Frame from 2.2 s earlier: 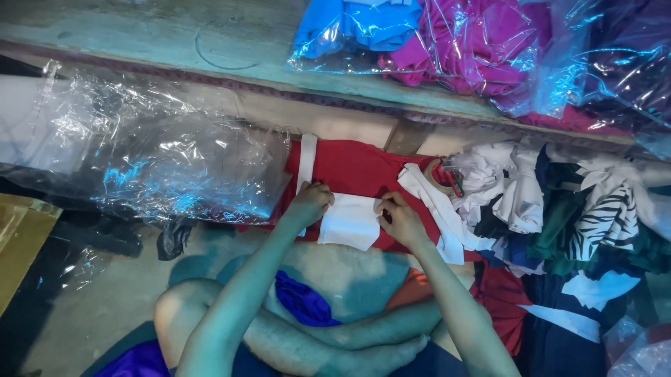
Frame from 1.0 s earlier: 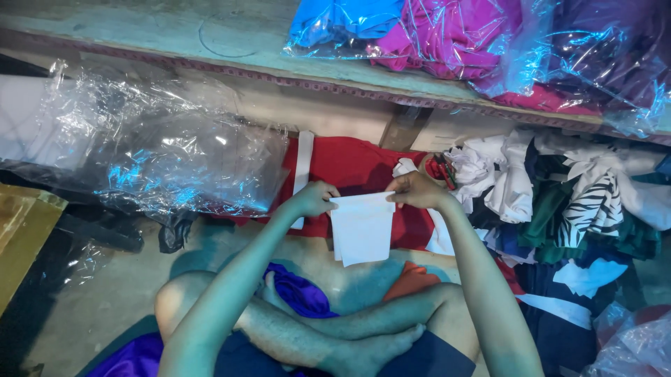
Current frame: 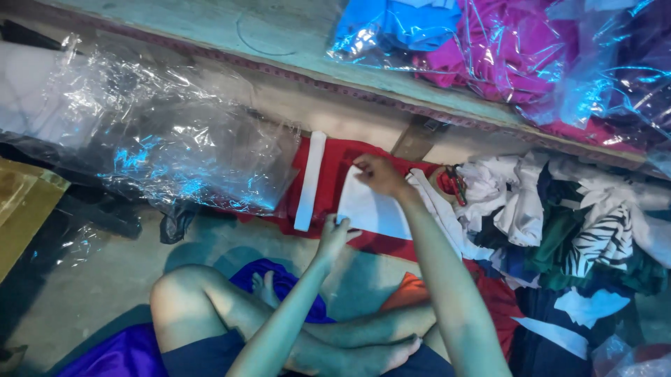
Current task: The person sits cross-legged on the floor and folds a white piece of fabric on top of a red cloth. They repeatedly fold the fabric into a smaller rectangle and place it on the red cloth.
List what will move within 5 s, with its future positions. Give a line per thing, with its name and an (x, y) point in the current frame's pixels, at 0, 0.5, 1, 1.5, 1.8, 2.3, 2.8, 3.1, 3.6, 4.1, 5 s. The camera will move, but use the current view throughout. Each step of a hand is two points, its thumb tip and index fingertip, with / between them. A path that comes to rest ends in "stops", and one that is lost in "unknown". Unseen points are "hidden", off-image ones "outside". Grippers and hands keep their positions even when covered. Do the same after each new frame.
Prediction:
white fabric piece: (371, 206) (372, 207) (369, 206) (370, 209) (371, 214) (373, 218) (369, 208) (371, 214) (370, 216) (369, 212) (372, 224)
left hand: (347, 220)/(342, 216) (357, 235)/(352, 235) (329, 192)/(336, 180) (331, 187)/(334, 181) (334, 196)/(336, 192) (336, 214)/(335, 209) (336, 188)/(336, 184) (333, 205)/(333, 202) (335, 204)/(335, 195) (333, 202)/(333, 197) (336, 218)/(341, 205)
right hand: (354, 176)/(352, 161) (424, 220)/(433, 209) (391, 192)/(388, 181) (388, 188)/(390, 185) (402, 199)/(402, 195) (409, 218)/(407, 214) (400, 189)/(399, 187) (407, 208)/(406, 203) (396, 206)/(392, 199) (403, 208)/(403, 202) (402, 232)/(406, 225)

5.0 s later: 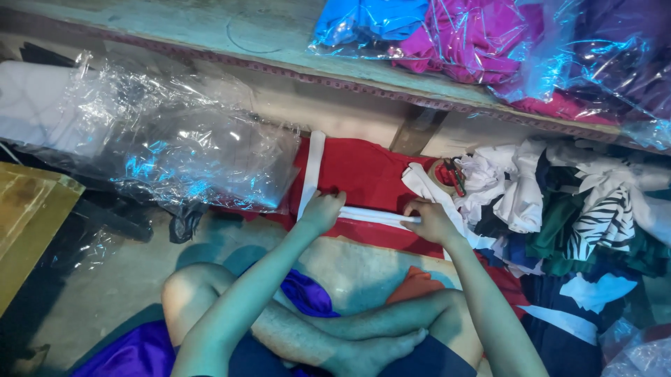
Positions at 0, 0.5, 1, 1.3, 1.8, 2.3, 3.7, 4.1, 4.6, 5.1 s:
white fabric piece: (372, 217) (339, 203) (302, 173) (297, 168) (318, 176) stops
white fabric piece: (442, 203) (442, 203) (442, 203) (442, 203) (442, 203) (438, 209) (385, 250) (370, 222) (359, 229) (365, 235)
left hand: (337, 214)/(342, 201) (323, 239)/(314, 227) (313, 214)/(303, 209) (307, 210)/(301, 197) (336, 221)/(324, 217) (432, 222)/(428, 219) (384, 245)/(374, 240) (358, 233)/(366, 234) (360, 233)/(348, 220) (358, 229)/(357, 217)
right hand: (401, 223)/(405, 216) (374, 180)/(373, 172) (316, 152)/(314, 144) (317, 147)/(312, 142) (358, 174)/(358, 169) (444, 229)/(450, 223) (398, 217)/(390, 221) (360, 255)/(358, 236) (374, 241)/(376, 230) (377, 240)/(379, 242)

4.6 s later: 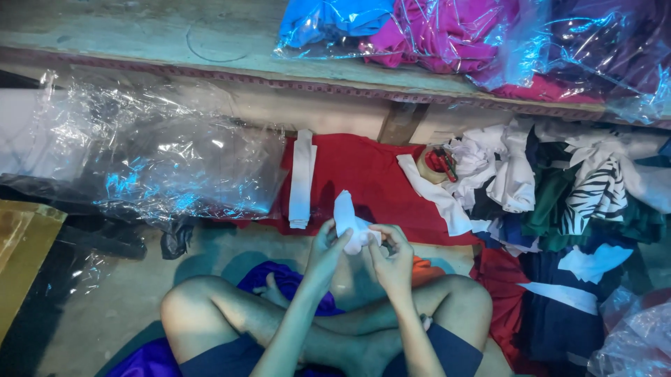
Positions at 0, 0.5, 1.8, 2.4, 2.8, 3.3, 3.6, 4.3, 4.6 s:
white fabric piece: (353, 226) (361, 230) (347, 228) (359, 233) (391, 265) (378, 235) (363, 234) (380, 243) (381, 262)
left hand: (354, 230)/(342, 216) (353, 225)/(350, 212) (344, 197)/(343, 193) (321, 207)/(314, 191) (384, 245)/(379, 240) (322, 211)/(329, 212) (243, 199)/(248, 198) (354, 226)/(360, 225) (383, 252)/(379, 243)
right hand: (370, 236)/(370, 226) (373, 234)/(375, 236) (380, 236)/(386, 239) (394, 222)/(389, 219) (391, 231)/(384, 225) (413, 210)/(410, 220) (470, 204)/(463, 206) (397, 225)/(394, 213) (394, 237)/(394, 221)

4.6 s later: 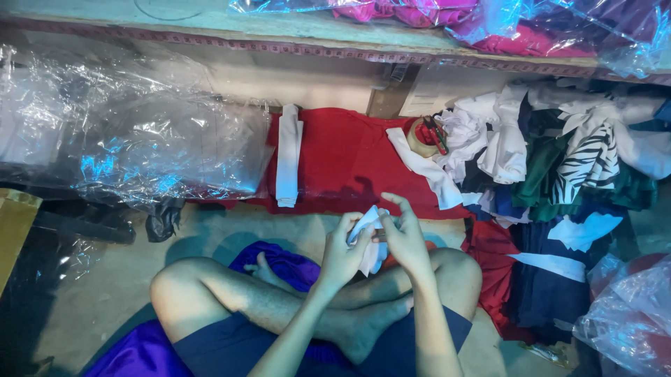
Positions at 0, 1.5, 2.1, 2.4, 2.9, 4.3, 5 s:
white fabric piece: (369, 237) (352, 232) (365, 238) (366, 237) (362, 230) (369, 248) (383, 242)
left hand: (372, 227)/(368, 218) (352, 208)/(359, 216) (368, 228)/(375, 235) (382, 251)/(377, 226) (357, 223)/(361, 217) (373, 226)/(377, 226) (380, 230)/(384, 230)
right hand: (383, 211)/(384, 195) (371, 212)/(368, 213) (373, 220)/(373, 218) (376, 221)/(376, 220) (378, 208)/(377, 208) (392, 217)/(393, 215) (400, 220)/(402, 213)

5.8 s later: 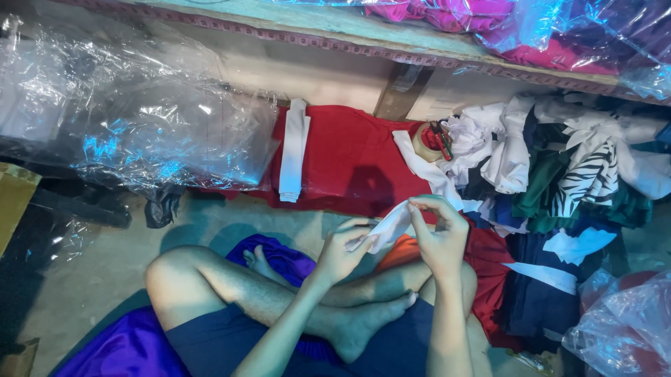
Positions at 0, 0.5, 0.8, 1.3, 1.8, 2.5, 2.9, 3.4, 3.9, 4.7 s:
white fabric piece: (386, 228) (376, 223) (381, 227) (382, 223) (383, 234) (386, 233) (363, 229) (360, 242) (337, 230) (326, 224)
left hand: (375, 235)/(374, 238) (367, 229)/(362, 228) (365, 233)/(358, 233) (373, 235)/(380, 227) (386, 228)/(382, 221) (371, 227)/(373, 221) (377, 233)/(373, 201) (374, 224)/(377, 219) (338, 205)/(338, 201) (279, 188)/(278, 184)
right hand: (411, 204)/(410, 201) (404, 198)/(404, 195) (409, 201)/(407, 198) (403, 201)/(400, 196) (402, 207)/(401, 206) (419, 214)/(412, 211) (380, 216)/(377, 210) (380, 220)/(386, 205) (364, 228)/(363, 229) (391, 230)/(385, 213)

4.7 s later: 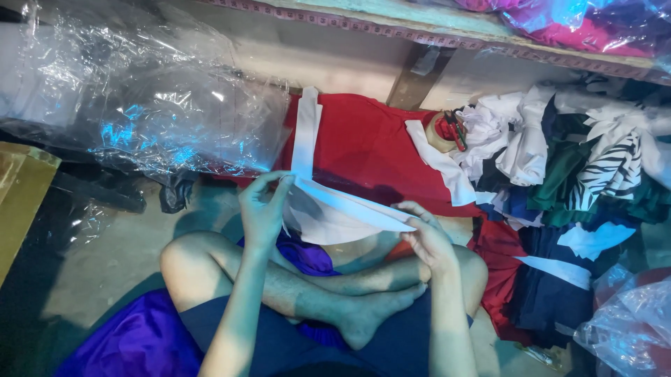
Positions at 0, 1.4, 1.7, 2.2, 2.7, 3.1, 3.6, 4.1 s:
white fabric piece: (338, 214) (345, 224) (341, 211) (349, 211) (360, 210) (363, 218) (373, 197) (377, 179)
left hand: (292, 176)/(291, 173) (281, 179)/(281, 178) (277, 178)/(275, 175) (279, 182)/(276, 181) (293, 193)/(288, 181) (292, 211)/(296, 202) (316, 141)/(322, 138) (317, 155)/(321, 148)
right hand: (402, 222)/(397, 205) (418, 226)/(401, 213) (413, 224)/(400, 222) (424, 205)/(414, 214) (440, 208)/(437, 201) (440, 226)/(440, 219) (450, 153)/(448, 148) (453, 174)/(449, 167)

